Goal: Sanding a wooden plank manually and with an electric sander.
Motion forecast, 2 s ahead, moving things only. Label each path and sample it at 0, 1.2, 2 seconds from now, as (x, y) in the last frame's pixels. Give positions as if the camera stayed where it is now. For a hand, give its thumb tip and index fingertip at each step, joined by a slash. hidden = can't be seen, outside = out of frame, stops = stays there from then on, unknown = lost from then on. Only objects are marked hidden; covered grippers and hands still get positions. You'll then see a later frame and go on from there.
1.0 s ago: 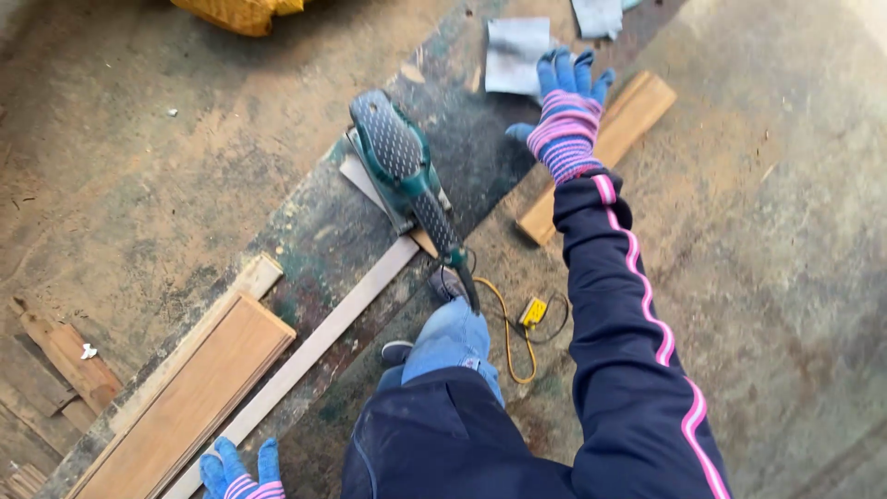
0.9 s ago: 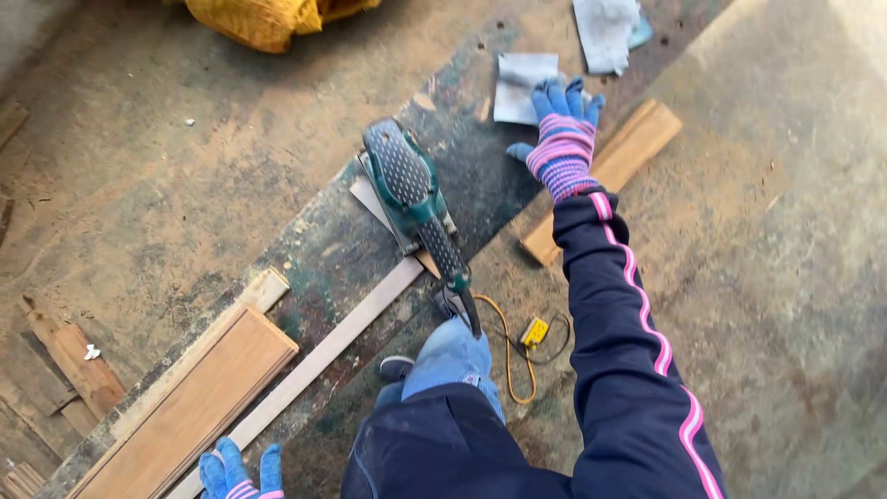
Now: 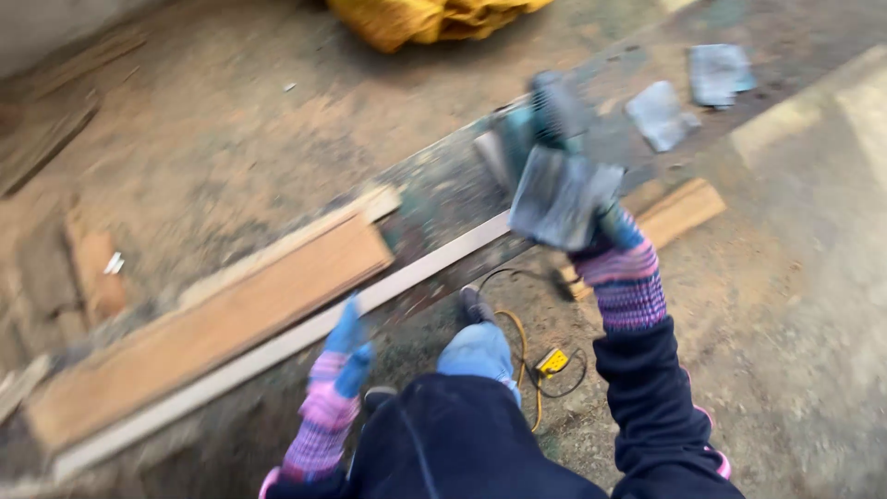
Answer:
grey sandpaper sheet: (561, 198) (277, 410) (435, 361)
left hand: (363, 352)/(349, 306) (364, 398)/(380, 374) (221, 369)/(196, 333)
right hand: (610, 210)/(576, 179) (307, 429)/(301, 385) (449, 369)/(460, 338)

